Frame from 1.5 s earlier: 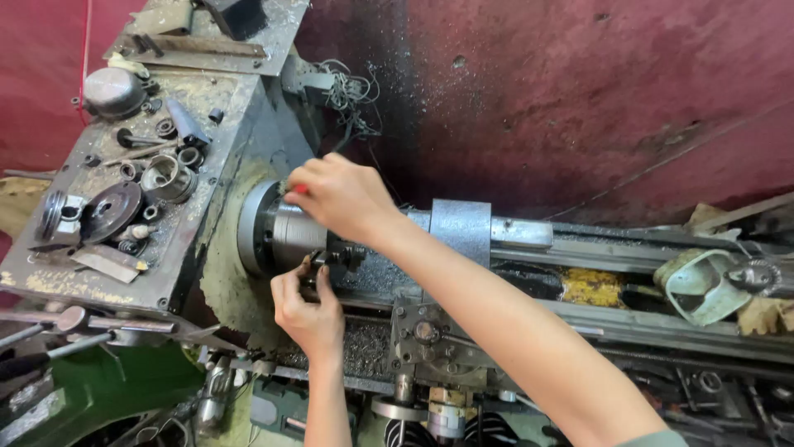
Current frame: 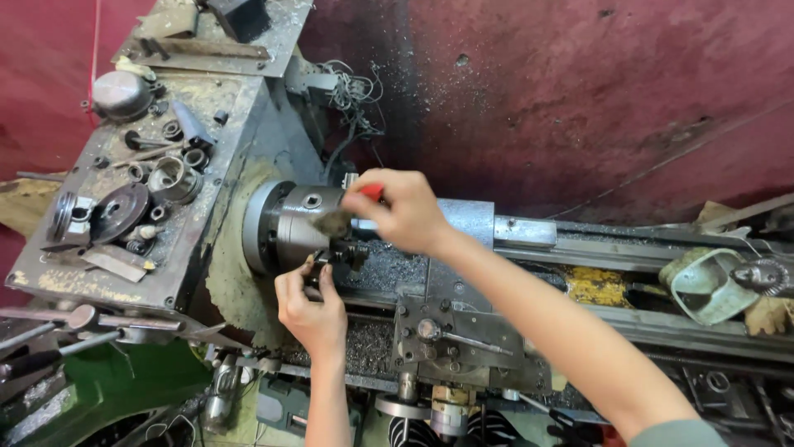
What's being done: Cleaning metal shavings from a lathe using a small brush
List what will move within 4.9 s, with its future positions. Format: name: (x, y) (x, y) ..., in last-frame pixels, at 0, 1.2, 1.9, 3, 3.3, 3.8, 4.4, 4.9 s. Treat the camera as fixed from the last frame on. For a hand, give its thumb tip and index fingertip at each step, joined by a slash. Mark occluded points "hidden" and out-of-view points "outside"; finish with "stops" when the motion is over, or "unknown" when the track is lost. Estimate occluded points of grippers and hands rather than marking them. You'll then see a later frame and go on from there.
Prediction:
small brush with red-tipped handle: (350, 209) (371, 212) (369, 214) (368, 205) (367, 204) (367, 203) (367, 201) (366, 210)
right hand: (343, 199)/(346, 199) (370, 195)/(372, 205) (363, 203)/(364, 210) (365, 193)/(366, 198) (367, 191)/(367, 197) (367, 189)/(367, 196) (369, 189)/(369, 196) (364, 195)/(367, 203)

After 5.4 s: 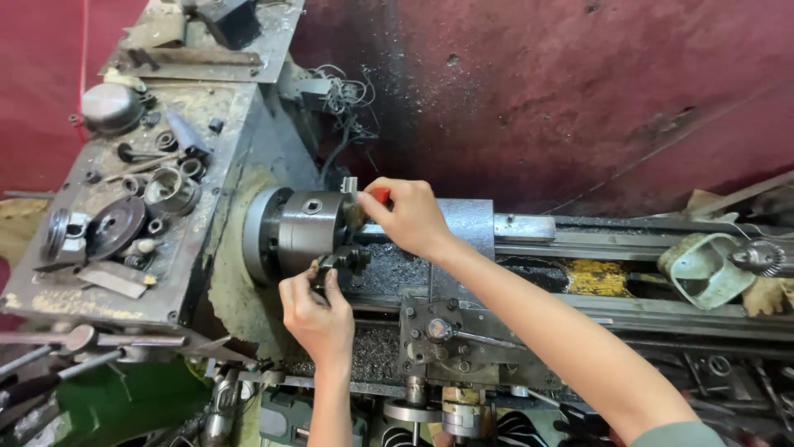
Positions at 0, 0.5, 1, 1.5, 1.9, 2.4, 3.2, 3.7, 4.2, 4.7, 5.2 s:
small brush with red-tipped handle: (365, 206) (364, 207) (368, 204) (366, 207) (364, 216) (358, 205) (357, 190) (354, 170) (331, 178) (324, 201) (330, 210)
right hand: (361, 197)/(362, 201) (357, 200)/(362, 204) (367, 195)/(367, 200) (365, 197)/(364, 201) (364, 197)/(367, 209) (355, 183)/(363, 199) (355, 184)/(357, 188) (353, 158)/(358, 165) (318, 175)/(327, 179) (320, 197)/(323, 195) (321, 202)/(322, 200)

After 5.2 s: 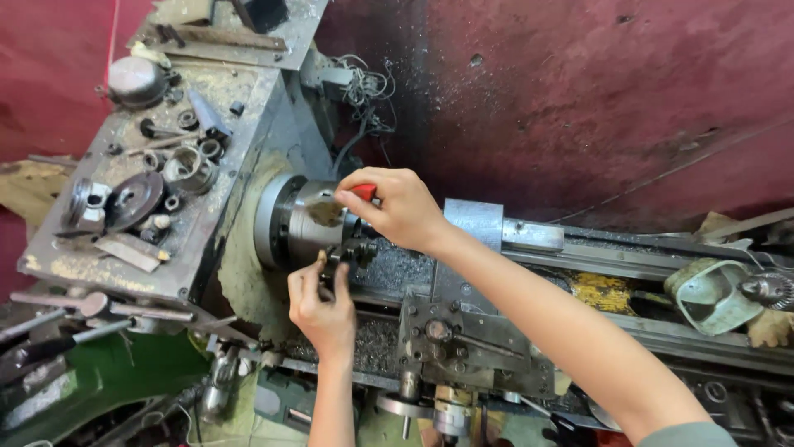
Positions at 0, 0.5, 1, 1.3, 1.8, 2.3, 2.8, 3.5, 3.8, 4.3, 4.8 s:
small brush with red-tipped handle: (344, 202) (365, 173) (316, 194) (318, 181) (339, 170) (383, 171) (389, 186) (353, 193) (331, 222) (316, 231) (301, 228)
left hand: (343, 263)/(323, 261) (339, 256)/(323, 246) (342, 232)/(327, 218) (345, 235)/(329, 220) (343, 230)/(327, 221) (344, 293)/(333, 300) (355, 278)/(371, 278) (341, 274)/(352, 287) stops
right hand: (336, 194)/(337, 192) (364, 162)/(365, 162) (311, 186)/(310, 183) (314, 182)/(317, 179) (330, 166)/(337, 168) (384, 160)/(385, 169) (397, 174)/(393, 180) (352, 190)/(352, 187) (325, 219)/(328, 216) (309, 228)/(313, 224) (292, 225)/(297, 221)

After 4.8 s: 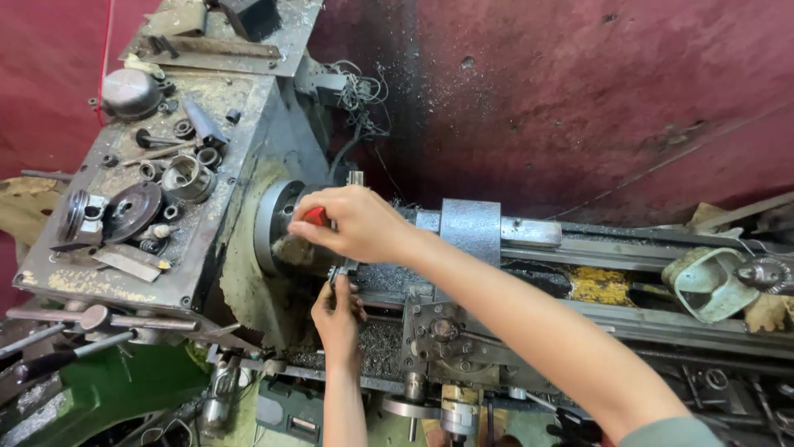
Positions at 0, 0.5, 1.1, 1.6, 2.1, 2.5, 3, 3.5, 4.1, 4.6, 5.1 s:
small brush with red-tipped handle: (301, 232) (306, 214) (392, 223) (385, 195) (395, 170) (389, 171) (388, 196) (402, 208) (401, 216) (387, 193) (397, 153)
right hand: (292, 230)/(298, 225) (298, 208)/(304, 208) (384, 215)/(394, 223) (382, 183)/(387, 191) (408, 138)/(408, 159) (395, 140)/(402, 163) (392, 183)/(393, 194) (396, 194)/(401, 202) (393, 200)/(399, 206) (386, 184)/(389, 192) (402, 145)/(399, 151)

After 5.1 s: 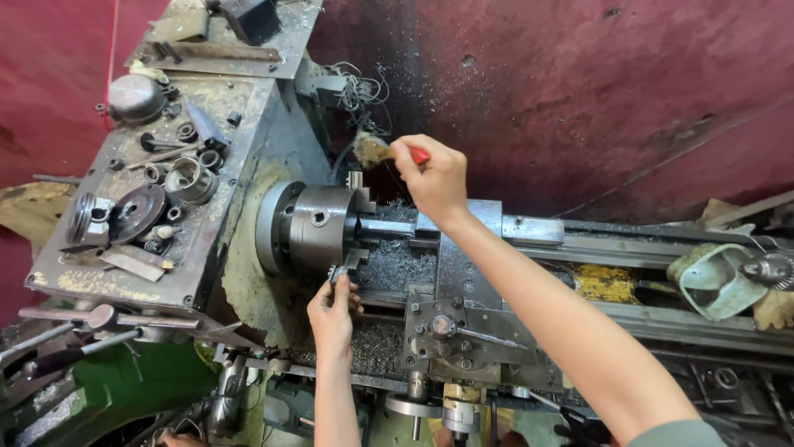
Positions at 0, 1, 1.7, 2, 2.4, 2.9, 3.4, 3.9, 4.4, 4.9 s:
small brush with red-tipped handle: (392, 151) (362, 175) (385, 193) (388, 209) (388, 235) (399, 231) (364, 256) (359, 263) (362, 260) (371, 255)
left hand: (344, 274)/(355, 288) (343, 273)/(353, 287) (342, 274)/(356, 290) (346, 273)/(357, 290) (335, 276)/(349, 288) (350, 285)/(326, 275) (350, 282)/(326, 281) stops
right hand: (397, 143)/(395, 149) (359, 172)/(362, 173) (387, 193)/(388, 195) (386, 201)/(389, 206) (393, 225)/(389, 230) (400, 222)/(398, 228) (369, 251)/(364, 251) (360, 258)/(357, 260) (365, 254)/(360, 258) (372, 251)/(370, 253)

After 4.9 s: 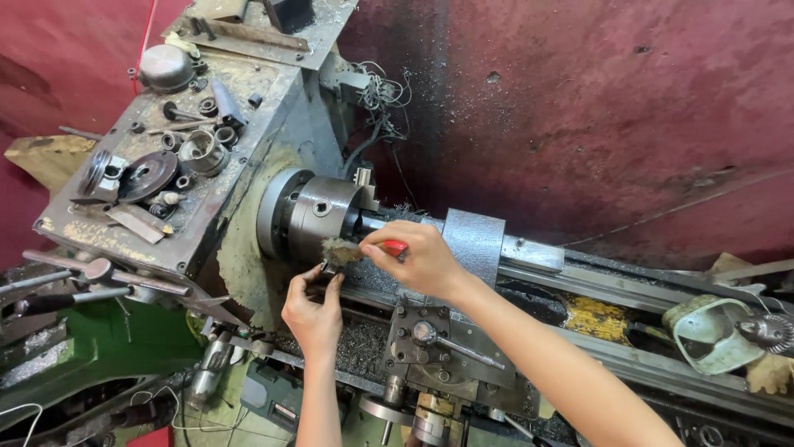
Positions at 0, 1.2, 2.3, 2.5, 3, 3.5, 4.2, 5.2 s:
small brush with red-tipped handle: (362, 251) (352, 243) (382, 257) (378, 250) (385, 246) (400, 227) (409, 196) (341, 264)
left hand: (341, 276)/(320, 272) (342, 273)/(320, 273) (342, 283)/(341, 282) (343, 283)/(341, 280) (345, 281)/(340, 278) (321, 262)/(334, 269) (337, 193)/(334, 181) (341, 287)/(347, 297)
right hand: (363, 247)/(362, 249) (356, 238)/(353, 241) (384, 246)/(382, 250) (373, 243)/(373, 246) (385, 239)/(384, 240) (407, 220)/(403, 221) (424, 187)/(416, 189) (346, 274)/(344, 263)

